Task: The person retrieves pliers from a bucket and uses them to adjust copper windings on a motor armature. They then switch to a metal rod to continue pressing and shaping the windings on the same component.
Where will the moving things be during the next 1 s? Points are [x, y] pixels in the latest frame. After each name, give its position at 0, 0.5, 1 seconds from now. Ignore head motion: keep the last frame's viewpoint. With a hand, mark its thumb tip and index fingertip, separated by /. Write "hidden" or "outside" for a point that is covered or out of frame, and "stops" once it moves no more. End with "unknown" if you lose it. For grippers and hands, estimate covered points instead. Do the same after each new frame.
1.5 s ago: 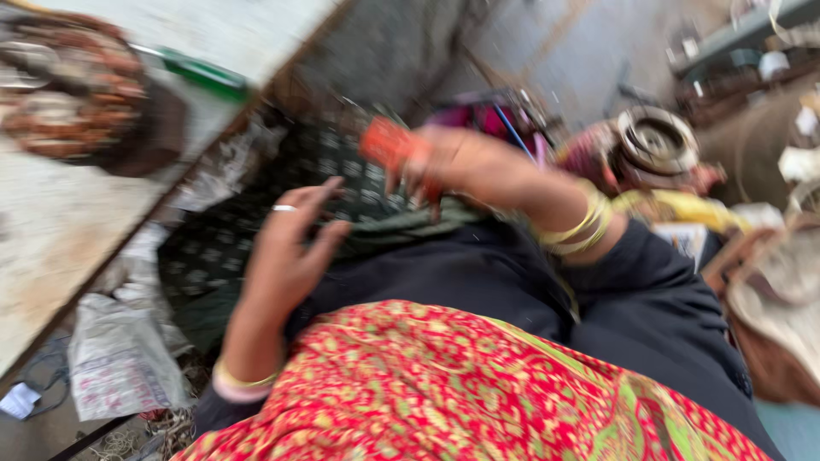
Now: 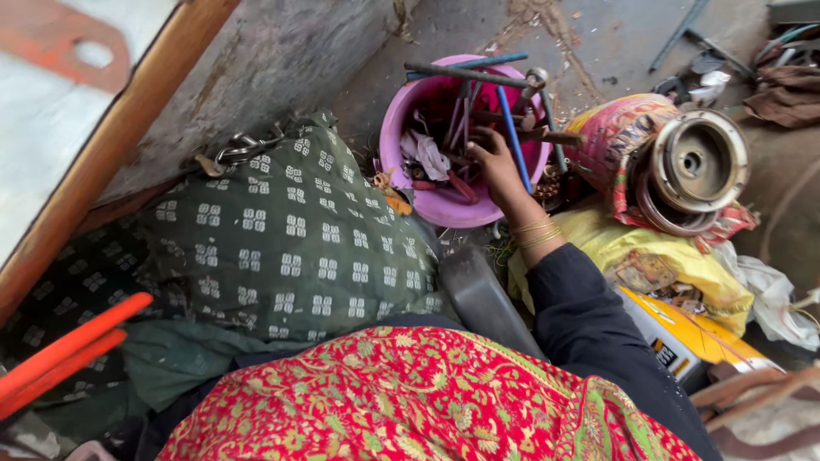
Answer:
orange-handled pliers: [64, 355] [82, 377] [80, 371]
bunch of blue and grey T-handle wrenches: [489, 87] [475, 79] [404, 191]
left hand: [37, 364]/[56, 339] [50, 345]/[86, 344] [90, 320]/[109, 294]
right hand: [464, 134]/[470, 116] [428, 95]/[474, 61] [418, 187]/[424, 184]

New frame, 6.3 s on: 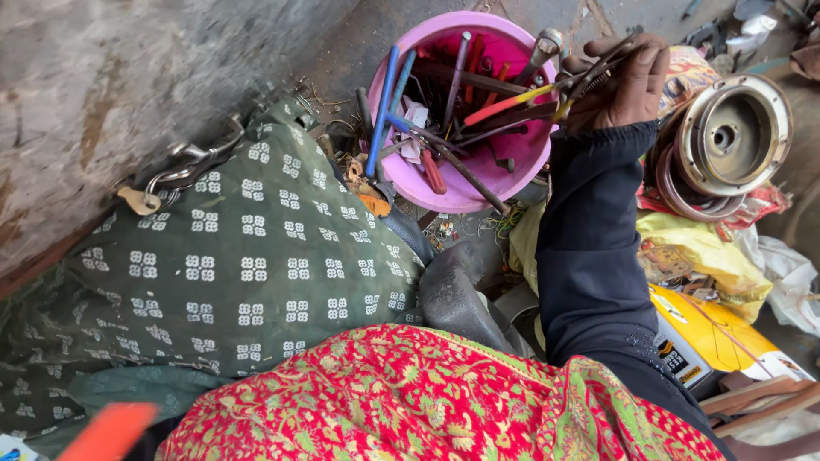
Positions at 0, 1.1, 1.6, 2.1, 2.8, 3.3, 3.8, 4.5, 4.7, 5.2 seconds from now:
long-nose pliers with yellow and red handles: [553, 90] [324, 303] [189, 450] outside [66, 459] [26, 353] [32, 367] [53, 366] [46, 359] [48, 353]
left hand: [93, 393]/[74, 340] [289, 336]/[297, 373] [173, 458]/[185, 411] outside outside outside outside outside outside outside
right hand: [659, 55]/[641, 44] [356, 387]/[262, 263] outside outside outside/[111, 421] [32, 436]/[75, 320] [47, 455]/[72, 334] [68, 448]/[86, 339] [68, 445]/[88, 340] [70, 439]/[97, 335]

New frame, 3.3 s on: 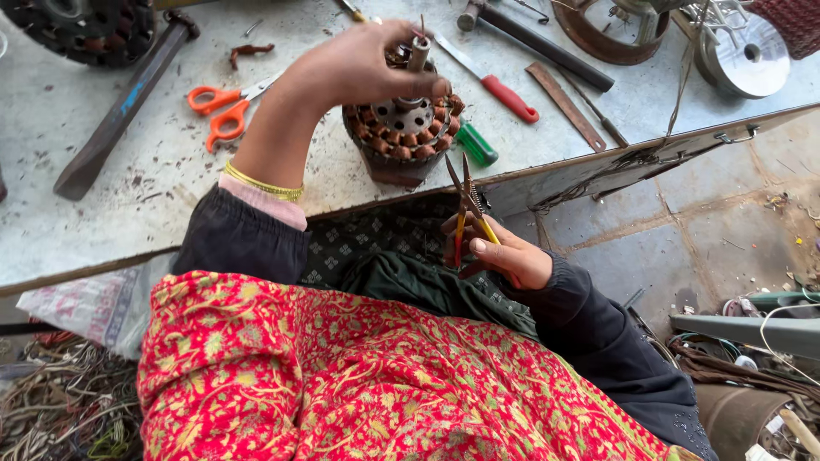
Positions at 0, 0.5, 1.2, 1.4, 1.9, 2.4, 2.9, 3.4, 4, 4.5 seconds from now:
long-nose pliers with yellow and red handles: [469, 218] [475, 222] [467, 229] [464, 226] [469, 223] [460, 220] [462, 215] [466, 211] [473, 203] [473, 195]
motor armature with copper windings and upright shaft: [404, 113] [405, 126] [398, 134] [401, 132] [400, 132] [402, 129] [407, 135] [404, 132] [410, 135] [411, 128]
left hand: [443, 99]/[417, 32] [444, 108]/[430, 54] [441, 113]/[407, 66] [448, 108]/[416, 60] [450, 118]/[408, 53] [451, 116]/[420, 63] [456, 116]/[423, 57] [453, 109]/[419, 58] [455, 110]/[417, 63] [455, 102]/[419, 56]
right hand: [476, 243]/[447, 225] [481, 252]/[453, 228] [472, 260]/[449, 234] [470, 259]/[447, 236] [472, 257]/[452, 236] [462, 245]/[441, 226] [462, 238]/[443, 228] [462, 236]/[441, 219] [465, 224]/[458, 225] [463, 212]/[467, 223]

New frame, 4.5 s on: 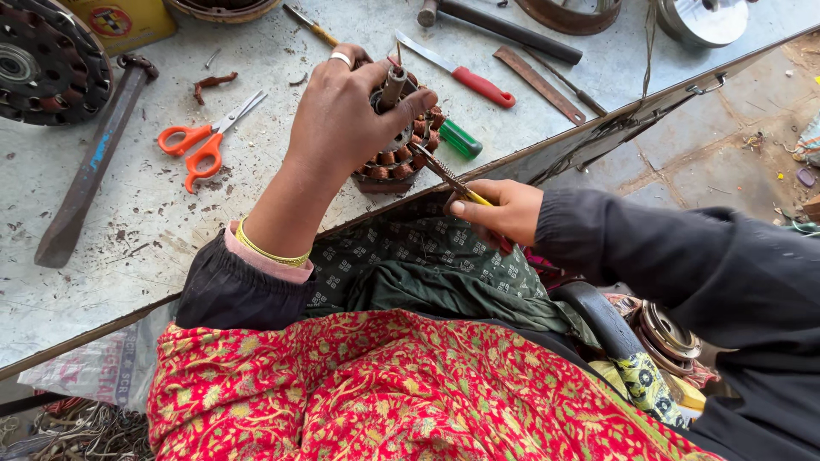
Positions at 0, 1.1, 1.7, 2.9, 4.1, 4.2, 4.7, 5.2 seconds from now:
long-nose pliers with yellow and red handles: [461, 188] [454, 185] [456, 196] [452, 198] [463, 180] [463, 184] [456, 192] [457, 207]
motor armature with copper windings and upright shaft: [391, 132] [390, 130] [392, 138] [402, 130] [401, 122] [404, 122] [412, 127] [417, 135]
left hand: [430, 101]/[388, 61] [425, 93]/[387, 68] [428, 104]/[387, 75] [423, 89]/[408, 59] [421, 80]/[399, 53] [423, 79]/[402, 52] [433, 92]/[419, 50] [428, 97]/[428, 73]
right hand: [454, 206]/[459, 216] [438, 210]/[456, 226] [439, 226]/[456, 233] [445, 217]/[439, 228] [445, 201]/[467, 217] [439, 223]/[459, 212] [428, 226]/[444, 219] [428, 238]/[455, 248]

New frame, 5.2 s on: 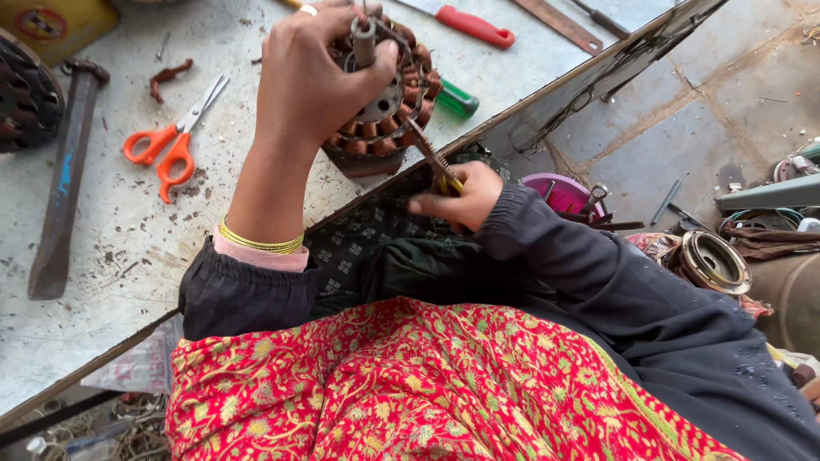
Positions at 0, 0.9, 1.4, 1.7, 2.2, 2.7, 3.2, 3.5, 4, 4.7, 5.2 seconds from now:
long-nose pliers with yellow and red handles: [442, 170] [466, 113] [479, 94] [464, 158] [462, 172] [459, 172] [465, 184] [461, 189] [451, 193] [466, 177] [458, 199]
motor armature with copper windings and upright shaft: [378, 96] [370, 84] [374, 77] [379, 98] [374, 104] [381, 109] [379, 104] [377, 105] [372, 106] stops
left hand: [382, 48]/[378, 18] [370, 26]/[351, 31] [366, 17]/[358, 43] [388, 47]/[375, 56] [383, 55]/[378, 30] [389, 58]/[380, 50] [383, 63]/[382, 20] [384, 68]/[381, 24] [383, 72]/[382, 27] [376, 61]/[363, 32] [378, 59]/[369, 22]
right hand: [414, 209]/[446, 215] [454, 133]/[491, 136] [484, 113]/[520, 118] [458, 207]/[507, 211] [456, 194]/[455, 209] [442, 209]/[472, 210] [492, 185]/[449, 195] [497, 211]/[445, 198] [449, 217]/[452, 224] [491, 214]/[444, 166] [485, 229]/[440, 208]

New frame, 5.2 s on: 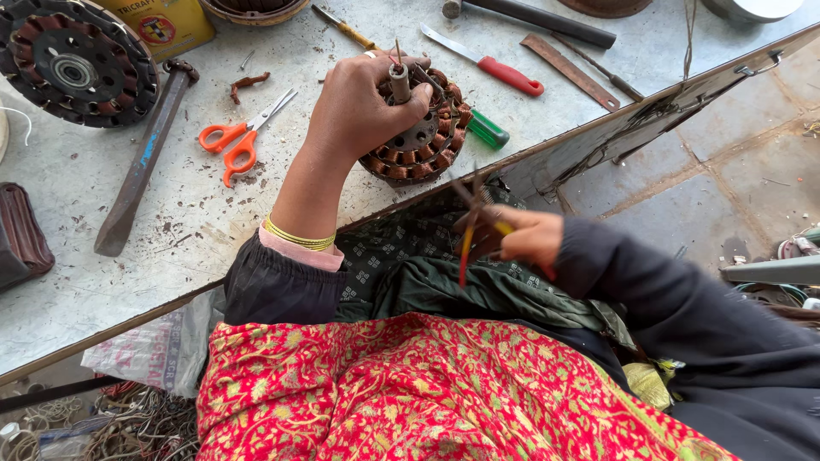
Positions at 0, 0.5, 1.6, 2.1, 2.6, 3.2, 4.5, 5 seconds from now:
long-nose pliers with yellow and red handles: [480, 220] [459, 284] [478, 227] [485, 210] [478, 211] [470, 244] [485, 49] [485, 49]
flat rusty metal strip: [570, 72] [570, 72] [570, 72] [570, 72] [570, 72] [570, 72] [613, 74] [464, 129]
left hand: [425, 90]/[421, 59] [417, 96]/[416, 71] [425, 112]/[438, 69] [424, 100]/[430, 65] [423, 98]/[424, 67] [418, 81]/[402, 66] [439, 96]/[401, 50] [437, 92]/[408, 56]
right hand: [503, 250]/[463, 226] [468, 326]/[421, 319] [455, 249]/[457, 252] [462, 227]/[472, 236] [450, 222]/[471, 248] [449, 275]/[445, 277] [611, 120]/[626, 108] [485, 166]/[482, 151]

